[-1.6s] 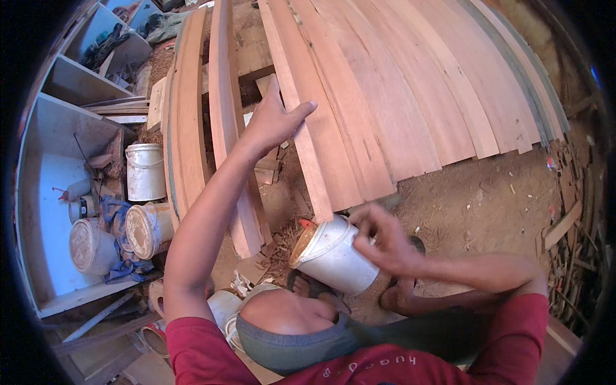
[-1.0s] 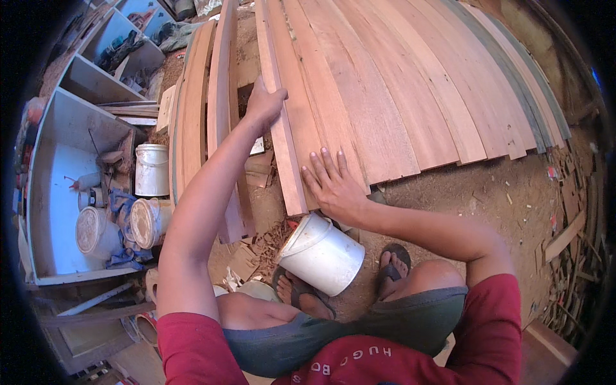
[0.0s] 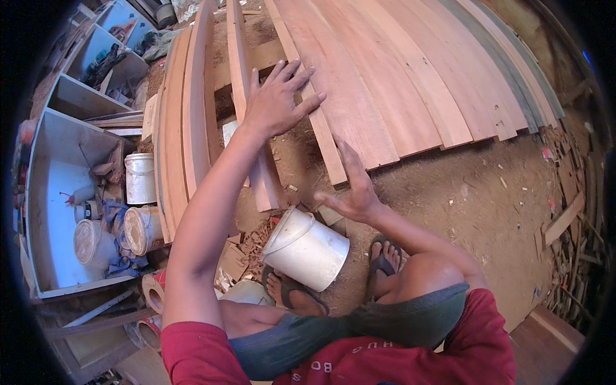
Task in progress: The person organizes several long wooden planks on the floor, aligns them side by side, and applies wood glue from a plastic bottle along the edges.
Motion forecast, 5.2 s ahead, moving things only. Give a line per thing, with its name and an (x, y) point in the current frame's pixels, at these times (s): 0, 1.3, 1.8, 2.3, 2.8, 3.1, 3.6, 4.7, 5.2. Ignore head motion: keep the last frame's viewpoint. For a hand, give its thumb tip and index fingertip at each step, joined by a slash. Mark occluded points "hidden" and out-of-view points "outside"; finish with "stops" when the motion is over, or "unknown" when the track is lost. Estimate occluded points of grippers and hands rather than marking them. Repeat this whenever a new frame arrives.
long pinkish plank with notched edge: (345, 77) (368, 67) (359, 55) (357, 55) (360, 54) (354, 55) (355, 58) (367, 58) (367, 58)
left hand: (322, 99)/(310, 67) (318, 92)/(311, 69) (282, 71)/(272, 51) (185, 108)/(176, 104) (173, 122)/(166, 114) (189, 103)/(182, 85) (285, 75)/(273, 46) (165, 17)/outside (151, 25)/(168, 9)
right hand: (328, 186)/(344, 138) (390, 134)/(404, 118) (395, 135)/(409, 121) (396, 136)/(407, 122) (401, 135)/(413, 121) (396, 137)/(409, 123) (395, 142)/(408, 128) (448, 157)/(456, 133) (449, 138)/(447, 124)

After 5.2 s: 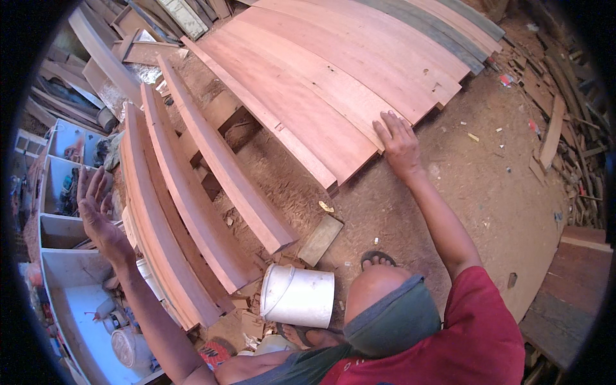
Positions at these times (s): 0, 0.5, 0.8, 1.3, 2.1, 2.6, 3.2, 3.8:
long pale wooden plank: (322, 79) (316, 76) (319, 62) (327, 62) (336, 66) stops
long pinkish plank with dark knots: (354, 58) (354, 58) (354, 58) (354, 58) (368, 46) (368, 49) (378, 51) (378, 51)
long light pink wooden plank: (387, 46) (387, 46) (387, 46) (387, 46) (387, 46) (387, 46) (407, 36) (405, 37)
left hand: (79, 201)/(85, 169) (85, 219)/(87, 188) (86, 220)/(87, 190) (90, 212)/(91, 183) (95, 206)/(98, 178) (95, 213)/(96, 185) (106, 200)/(107, 174) (118, 207)/(117, 185)
right hand: (387, 134)/(378, 121) (388, 132)/(379, 118) (390, 120)/(396, 106) (400, 112)/(409, 101) (421, 120)/(417, 98) (435, 87)/(447, 90) (444, 110)/(444, 90) (460, 77)/(463, 67)

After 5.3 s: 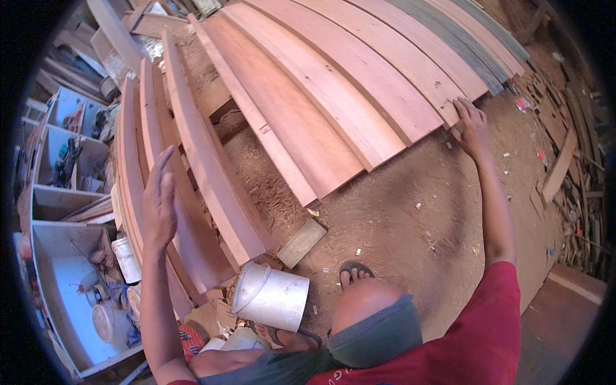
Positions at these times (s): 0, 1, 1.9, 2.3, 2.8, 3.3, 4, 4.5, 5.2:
long pale wooden plank: (322, 82) (303, 75) (321, 64) (316, 65) (328, 61) stops
long pinkish plank with dark knots: (364, 65) (364, 65) (364, 65) (364, 65) (364, 65) (348, 45) (378, 42) (384, 48) (384, 48)
long light pink wooden plank: (397, 56) (380, 43) (380, 43) (380, 43) (380, 43) (380, 43) (380, 43) (380, 43) (419, 34)
left hand: (167, 174)/(167, 152) (159, 179)/(158, 158) (137, 192)/(141, 172) (139, 192)/(143, 172) (139, 193)/(143, 173) (134, 199)/(140, 179) unknown
right hand: (456, 127)/(456, 100) (372, 170)/(357, 146) (409, 130)/(409, 110) (404, 137)/(403, 115) (414, 138)/(412, 117) (423, 117)/(425, 96) (440, 96)/(452, 94) (445, 133)/(454, 105) (463, 96)/(470, 84)

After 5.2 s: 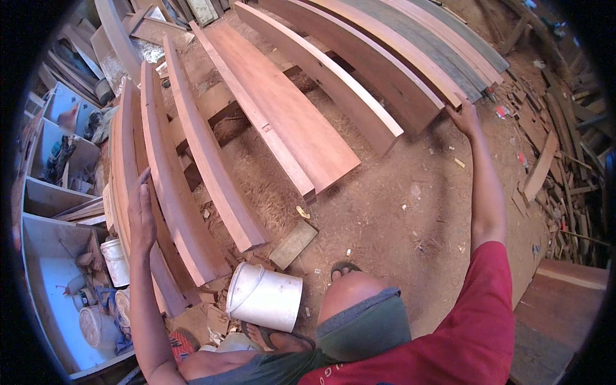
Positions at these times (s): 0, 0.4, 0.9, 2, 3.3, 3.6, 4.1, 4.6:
long light pink wooden plank: (404, 48) (410, 51) (408, 48) (357, 36) stops
left hand: (143, 185)/(147, 172) (141, 189)/(145, 176) (130, 180)/(138, 166) outside (543, 310)/(512, 310) (587, 288)/(571, 276) unknown
right hand: (445, 104)/(451, 93) (452, 96)/(460, 94) (452, 98)/(461, 102) outside unknown

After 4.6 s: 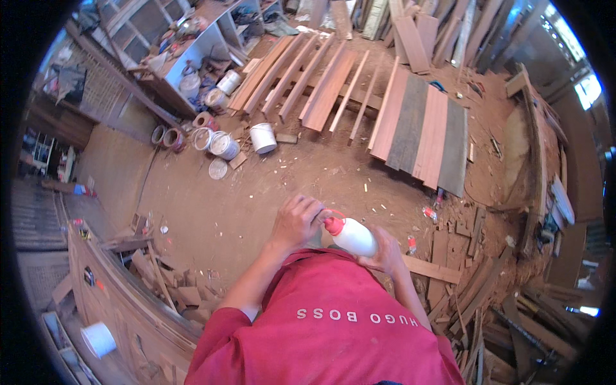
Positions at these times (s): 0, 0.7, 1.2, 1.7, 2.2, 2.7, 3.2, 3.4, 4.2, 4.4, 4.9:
white glue bottle with red nozzle: (352, 236) (261, 149) (242, 84) (246, 43) (229, 24) (219, 15) (244, 21) (252, 21) (257, 21) (257, 21) (262, 16)
left hand: (327, 215)/(321, 211) (226, 152)/(222, 157) (205, 93)/(198, 97) (216, 51)/(215, 52) (221, 16)/(215, 13) (217, 13)/(219, 6) (241, 19)/(244, 17) (251, 18)/(252, 17) (254, 14)/(254, 7) (254, 13)/(253, 7) (251, 14)/(241, 6)
right hand: (358, 258)/(366, 228) (287, 172)/(277, 140) (266, 93)/(249, 78) (252, 53)/(255, 44) (228, 34)/(240, 24) (219, 34)/(231, 20) (240, 37)/(253, 24) (247, 37)/(261, 24) (251, 37)/(266, 23) (252, 37)/(267, 22) (254, 32)/(276, 20)

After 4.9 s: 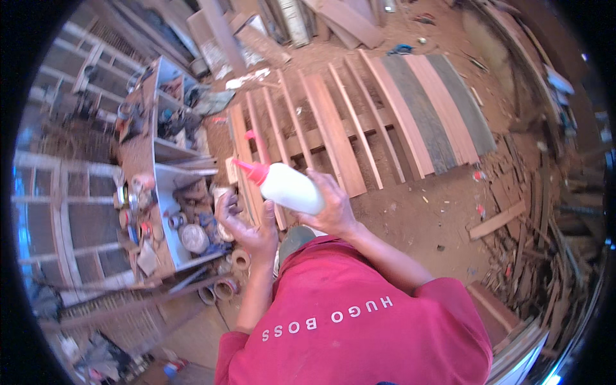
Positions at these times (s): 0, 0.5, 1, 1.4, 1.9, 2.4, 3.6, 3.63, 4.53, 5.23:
white glue bottle with red nozzle: (287, 187) (242, 196) (225, 191) (268, 138) (273, 104) (266, 85) hidden hidden hidden (263, 122)
left hand: (272, 202)/(227, 192) (238, 199)/(221, 188) (222, 200)/(211, 189) (244, 208)/(244, 209) (252, 177)/(248, 157) (254, 179)/(250, 158) unknown
right hand: (295, 214)/(308, 170) (259, 212)/(271, 173) (236, 178)/(236, 184) (267, 132)/(276, 134) (270, 101)/(279, 100) (254, 85)/(263, 81) (248, 85)/(258, 77) (248, 85)/(258, 77) (253, 98)/(258, 91) (260, 121)/(263, 115)

